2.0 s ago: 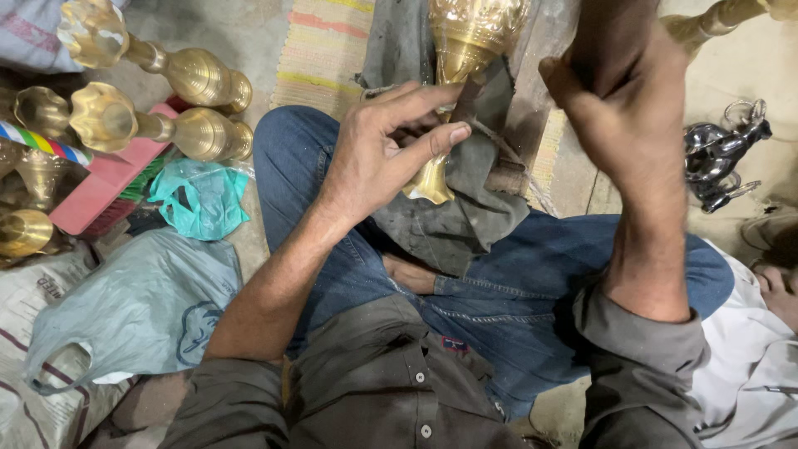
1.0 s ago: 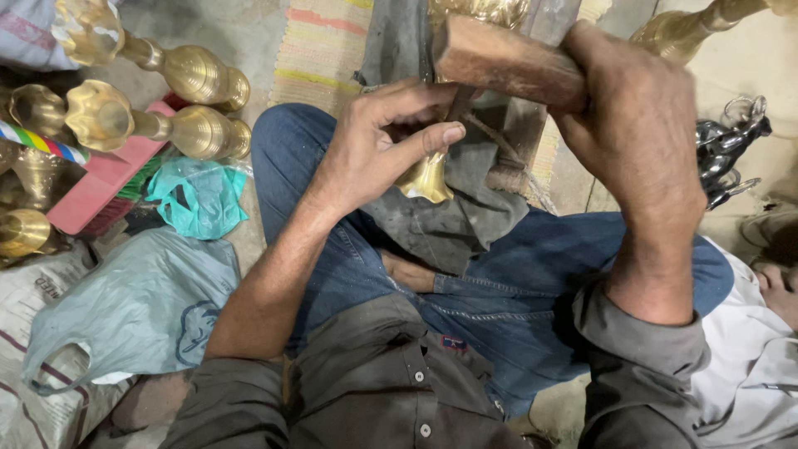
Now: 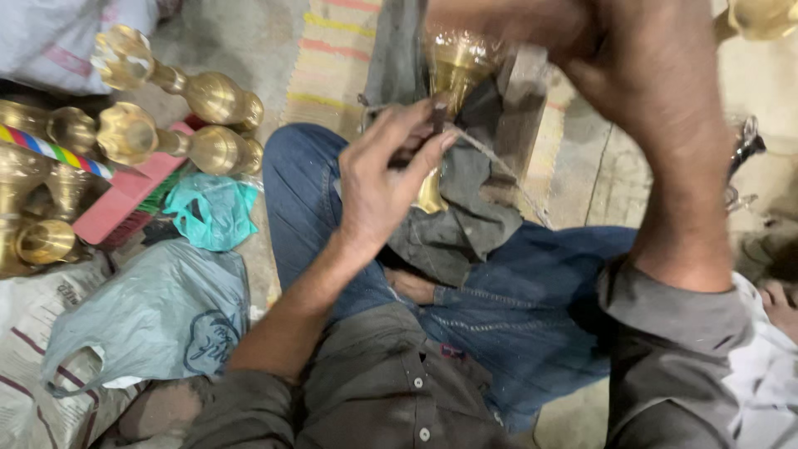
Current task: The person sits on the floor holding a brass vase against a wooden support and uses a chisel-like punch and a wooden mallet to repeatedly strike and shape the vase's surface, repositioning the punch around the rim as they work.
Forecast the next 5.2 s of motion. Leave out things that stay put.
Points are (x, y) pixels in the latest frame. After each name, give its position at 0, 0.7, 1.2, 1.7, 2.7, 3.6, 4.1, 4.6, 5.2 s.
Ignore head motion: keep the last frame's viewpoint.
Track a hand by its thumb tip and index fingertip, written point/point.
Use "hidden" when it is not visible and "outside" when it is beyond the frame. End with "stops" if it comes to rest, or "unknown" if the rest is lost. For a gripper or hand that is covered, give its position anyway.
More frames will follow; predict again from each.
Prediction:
wooden block mallet: (555, 22) (554, 68) (536, 95) (540, 85) (541, 89) (544, 91) (544, 66) (547, 56) (541, 92)
dark metal punch: (435, 122) (433, 136) hidden hidden (428, 138) (430, 138) (429, 123) (435, 127) (433, 128)
left hand: (447, 142)/(433, 102) (443, 148)/(426, 123) (443, 157)/(426, 126) (443, 149)/(429, 120) (442, 146)/(426, 130) (443, 147)/(422, 127) (440, 148)/(424, 125) (441, 150)/(422, 128) (442, 151)/(428, 124)
right hand: (555, 48)/(569, 14) (579, 81)/(575, 62) (568, 101)/(575, 88) (570, 91)/(575, 84) (570, 99)/(573, 80) (578, 100)/(581, 81) (573, 97)/(575, 74) (579, 103)/(581, 79) (570, 98)/(579, 75)

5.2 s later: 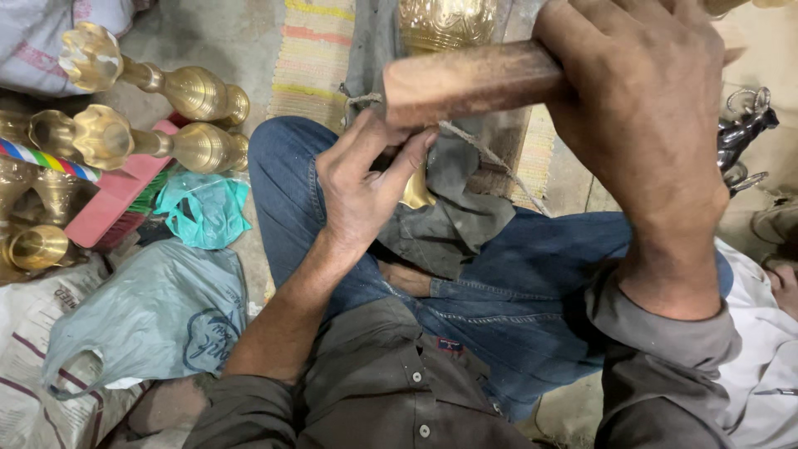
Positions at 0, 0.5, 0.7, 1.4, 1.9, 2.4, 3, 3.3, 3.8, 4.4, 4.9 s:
wooden block mallet: (530, 72) (520, 68) (522, 35) (523, 62) (522, 48) (558, 26) (521, 48) (555, 31) (519, 62) (526, 51) (522, 32)
dark metal punch: (417, 116) (416, 117) (418, 107) (420, 109) (420, 100) (419, 98) (419, 100) (417, 98) (416, 104) (411, 102) (409, 93)
left hand: (428, 139)/(411, 112) (428, 138)/(409, 98) (427, 136)/(409, 105) (428, 133)/(410, 92) (428, 130)/(411, 90) (429, 130)/(415, 88) (426, 131)/(416, 96) (427, 131)/(418, 92) (422, 133)/(417, 99) (423, 129)/(409, 86) (415, 126)/(409, 88)
right hand: (561, 77)/(570, 51) (555, 61)/(566, 43) (551, 75)/(557, 53) (526, 65)/(558, 44) (534, 67)/(544, 42) (531, 63)/(560, 49) (533, 61)/(543, 44) (544, 69)/(541, 36) (527, 76)/(555, 61) (547, 63)/(566, 60) (538, 56)/(554, 43)

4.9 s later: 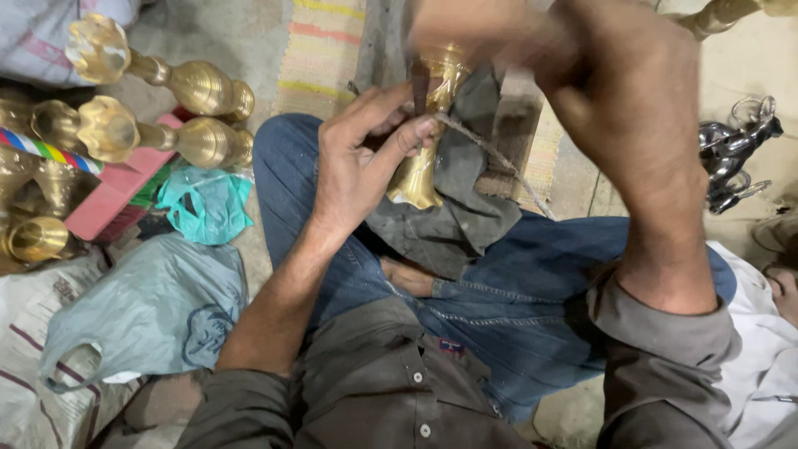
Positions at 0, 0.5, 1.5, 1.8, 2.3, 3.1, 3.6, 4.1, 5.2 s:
wooden block mallet: (536, 35) (549, 45) (576, 66) (648, 67) (605, 60) (554, 64) (583, 45) (589, 49) (573, 54)
dark metal punch: (420, 94) (351, 88) (446, 113) (447, 117) (447, 110) stops
left hand: (425, 126)/(420, 89) (372, 110)/(361, 73) (451, 136)/(441, 98) (448, 138)/(442, 99) (449, 136)/(444, 98) (450, 133)/(444, 98) (448, 137)/(439, 97) stops
right hand: (551, 59)/(569, 47) (481, 20)/(523, 14) (601, 97)/(606, 57) (579, 83)/(612, 65) (591, 107)/(602, 88) (566, 80)/(582, 53) (543, 76)/(571, 60) (559, 83)/(566, 74) (541, 83)/(565, 70)

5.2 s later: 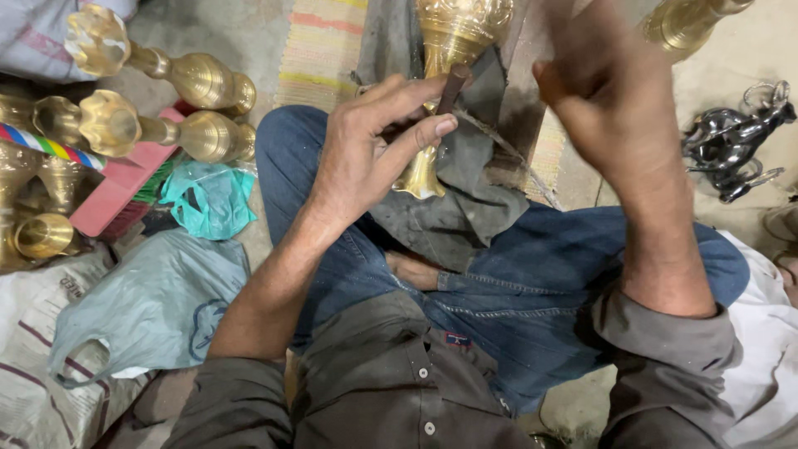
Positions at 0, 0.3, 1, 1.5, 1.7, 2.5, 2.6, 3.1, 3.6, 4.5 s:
wooden block mallet: (582, 37) (558, 61) (573, 40) (590, 29) (468, 150) (575, 22) (565, 20) (564, 41) (573, 46) (592, 33)
dark metal punch: (449, 95) (446, 99) (446, 94) (382, 54) (353, 45) (455, 92) (456, 89) (461, 97) (461, 97) (458, 104)
left hand: (449, 127)/(444, 83) (448, 129)/(446, 78) (446, 128)/(446, 83) (404, 88)/(400, 43) (378, 74)/(368, 29) (453, 125)/(451, 79) (452, 125)/(452, 80) (457, 131)/(455, 87) stops
right hand: (549, 69)/(574, 54) (570, 73)/(577, 52) (550, 71)/(582, 55) (578, 62)/(597, 35) (473, 165)/(488, 126) (553, 77)/(589, 17) (560, 59)/outside (561, 51)/(584, 29) (569, 60)/(576, 48) (561, 56)/(585, 35)

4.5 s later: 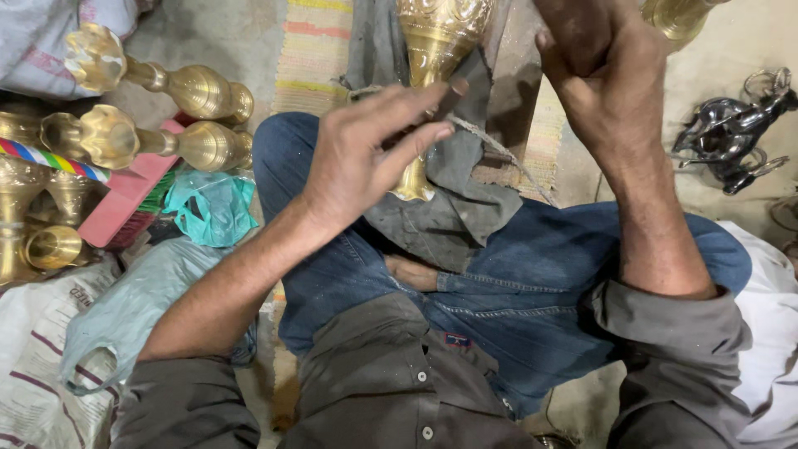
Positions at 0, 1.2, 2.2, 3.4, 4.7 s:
wooden block mallet: (580, 27) (598, 34) (537, 57) (559, 40) (596, 33)
right hand: (550, 52)/(573, 30) (551, 57)/(576, 56) (554, 74)/(561, 60) (561, 63)/(570, 55) (553, 58)/(578, 38)

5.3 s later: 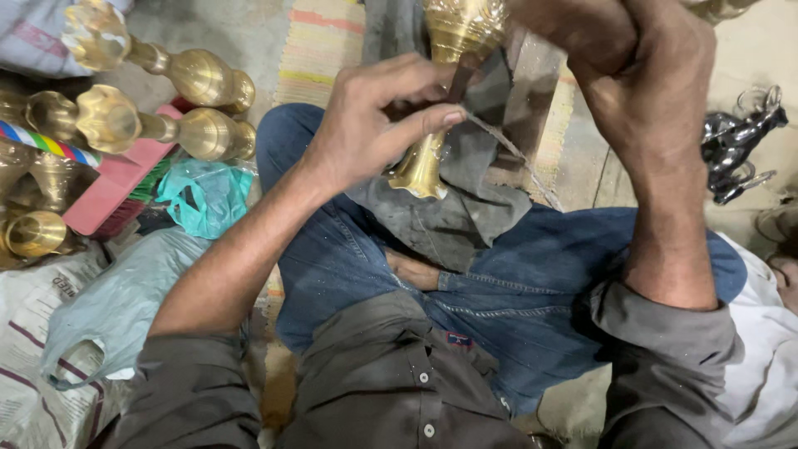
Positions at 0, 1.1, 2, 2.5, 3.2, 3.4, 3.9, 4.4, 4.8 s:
wooden block mallet: (596, 30) (620, 31) (576, 47) (627, 33) (674, 25) (591, 47) (667, 34) (651, 44) (635, 46)
right hand: (584, 44)/(593, 2) (575, 69)/(601, 66) (575, 60)/(600, 27) (585, 67)/(615, 77) (598, 46)/(626, 43) (596, 41)/(625, 47) (592, 43)/(607, 37) (590, 73)/(618, 77) (575, 75)/(612, 64)

